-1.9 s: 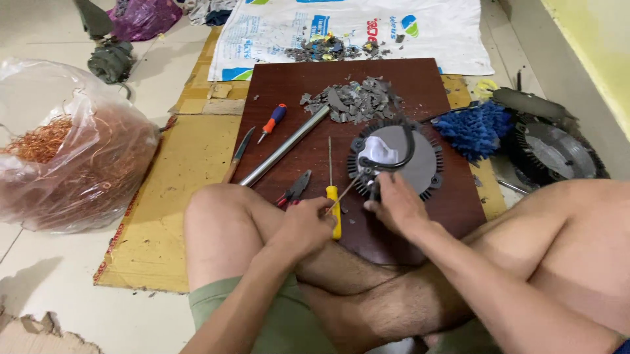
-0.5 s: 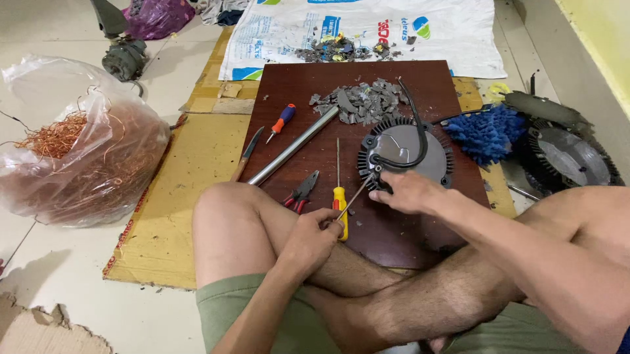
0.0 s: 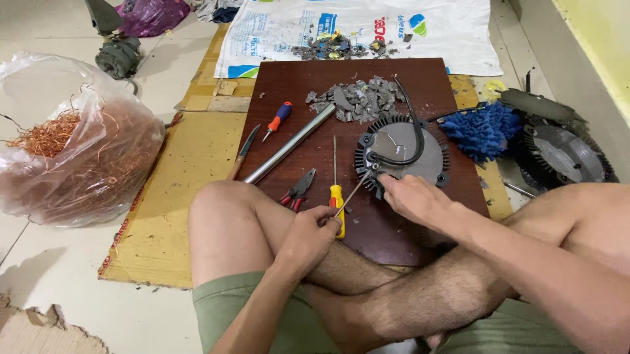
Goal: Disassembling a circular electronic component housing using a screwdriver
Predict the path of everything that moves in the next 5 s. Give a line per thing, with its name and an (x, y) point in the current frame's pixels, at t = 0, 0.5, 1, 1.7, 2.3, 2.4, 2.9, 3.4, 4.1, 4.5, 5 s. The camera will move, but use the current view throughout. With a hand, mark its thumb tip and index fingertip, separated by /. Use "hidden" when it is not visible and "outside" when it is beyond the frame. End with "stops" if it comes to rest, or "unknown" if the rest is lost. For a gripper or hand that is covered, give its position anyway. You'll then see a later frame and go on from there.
round black finned housing with cables: (402, 156) (401, 157) (398, 159) (399, 161) (419, 164) (425, 167) (418, 167) (421, 166) (416, 172) stops
yellow and red screwdriver: (337, 199) (337, 199) (337, 199) (337, 199) (337, 177) (337, 180) (339, 212) (356, 219) (351, 230) stops
purple-handled screwdriver: (342, 207) (340, 208) (328, 190) (319, 156) (320, 171) stops
left hand: (337, 221)/(342, 212) (335, 222)/(340, 213) (328, 211)/(331, 209) (325, 199)/(325, 182) (333, 194)/(326, 194) (331, 178)/(331, 185) (341, 222)/(330, 229) (356, 226)/(344, 232) (352, 241)/(333, 244) (356, 242)/(337, 245) (352, 245)/(333, 245)
right hand: (389, 194)/(389, 191) (398, 196)/(391, 188) (399, 174)/(415, 189) (405, 142)/(426, 149) (439, 139)/(454, 147) (452, 141)/(466, 150) (440, 141)/(476, 135) (439, 144)/(468, 162) (432, 147)/(465, 141) (428, 150)/(458, 165) (429, 151)/(456, 163)

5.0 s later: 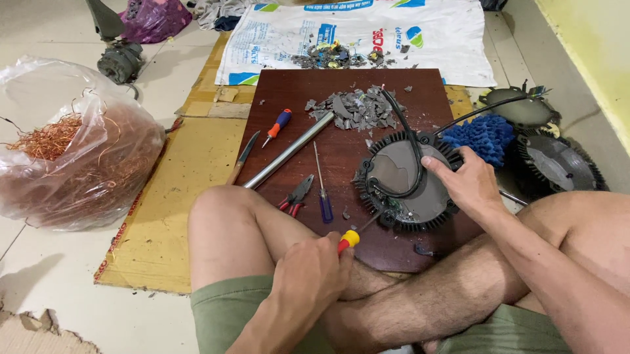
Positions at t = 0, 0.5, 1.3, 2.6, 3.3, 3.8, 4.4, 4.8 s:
left hand: (350, 251)/(332, 252) (353, 237)/(343, 246) (344, 235)/(354, 245) (354, 265)/(332, 250) (353, 254)/(331, 252) (345, 248)/(325, 252) (334, 229)/(319, 239) (341, 237)/(322, 231)
right hand: (426, 160)/(453, 172) (423, 159)/(444, 159) (423, 159)/(450, 152) (422, 161)/(443, 160) (420, 163)/(441, 155) (421, 163)/(446, 156) stops

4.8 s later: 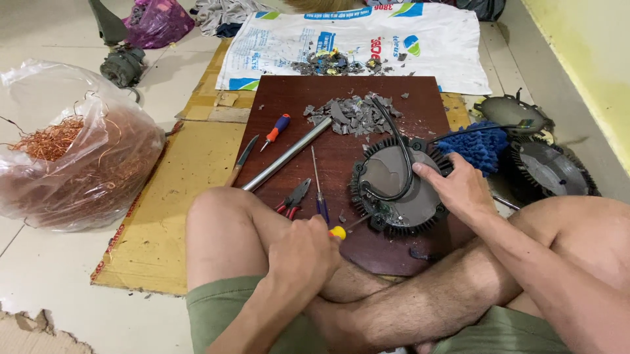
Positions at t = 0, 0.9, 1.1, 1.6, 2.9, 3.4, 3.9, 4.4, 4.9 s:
left hand: (335, 240)/(317, 234) (344, 257)/(320, 241) (326, 243)/(315, 242) (332, 257)/(322, 243) (340, 249)/(322, 242) (327, 254)/(314, 234) (332, 250)/(319, 231) (336, 244)/(322, 227) (349, 220)/(340, 217)
right hand: (416, 165)/(438, 164) (416, 163)/(448, 155) (416, 164)/(444, 160) (415, 164)/(442, 161) (412, 168)/(439, 172) (414, 166)/(442, 163) (420, 164)/(443, 174) (420, 161)/(444, 166) (411, 162)/(435, 165)

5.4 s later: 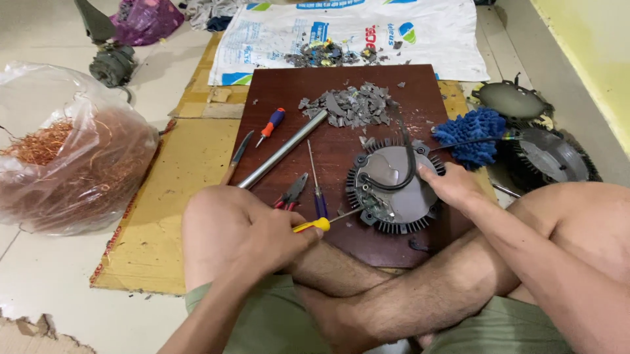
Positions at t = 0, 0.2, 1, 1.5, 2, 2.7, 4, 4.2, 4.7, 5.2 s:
right hand: (415, 168)/(438, 174) (426, 171)/(441, 171) (363, 210)/(366, 208) (360, 215)/(365, 208) (359, 223)/(369, 211) (356, 220)/(363, 213) (369, 213)/(371, 211) (370, 201)/(370, 202) (488, 150)/(485, 141) (504, 143)/(496, 140)

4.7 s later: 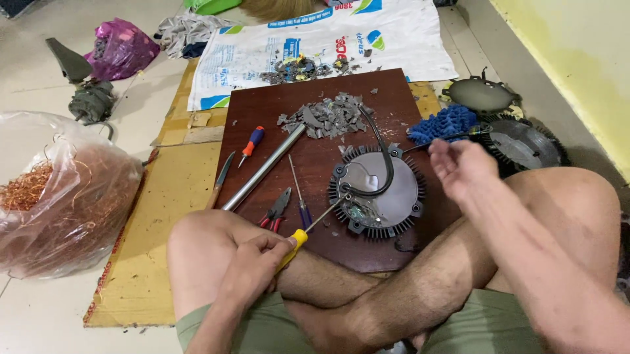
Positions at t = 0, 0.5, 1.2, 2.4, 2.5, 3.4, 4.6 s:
yellow and red screwdriver: (295, 241) (296, 241) (283, 243) (275, 192) stops
purple-handled screwdriver: (300, 199) (300, 199) (300, 199) (304, 198) (309, 205) (325, 241) (338, 234)
left hand: (294, 242)/(289, 259) (292, 244)/(291, 259) (277, 246)/(278, 254) (302, 203)/(300, 205) (311, 209)/(307, 210) (319, 251)/(323, 246) (325, 237)/(338, 238)
right hand: (453, 148)/(449, 140) (468, 140)/(462, 137) (366, 208)/(409, 156) (394, 170)/(422, 169) (391, 172)/(421, 175) (398, 164)/(428, 160) (396, 164)/(423, 163)

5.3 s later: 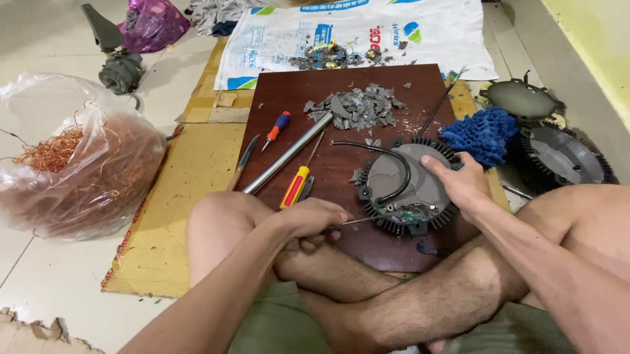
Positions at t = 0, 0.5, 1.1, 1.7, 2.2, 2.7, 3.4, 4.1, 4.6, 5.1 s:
round black finned housing with cables: (409, 186) (407, 185) (403, 184) (400, 181) (402, 184) (396, 183) (398, 174) (400, 181) stops
purple-handled screwdriver: (344, 223) (354, 229) hidden hidden (346, 214) hidden hidden (346, 208) (354, 206) hidden
left hand: (344, 214)/(350, 218) (352, 225)/(357, 225) (344, 226)/(344, 226) (351, 208)/(349, 206) (337, 216)/(341, 211) (339, 223)/(339, 226) (342, 180)/(342, 181) (333, 217)/(338, 220) (331, 216)/(335, 219) (350, 181)/(352, 182)
right hand: (424, 157)/(451, 157) (420, 156)/(443, 156) (419, 160)/(449, 163) (412, 159)/(439, 160) (409, 154)/(436, 156) (412, 158)/(442, 162) (413, 154)/(439, 160) (412, 154)/(436, 160) (415, 154)/(435, 161) (419, 153)/(435, 158)

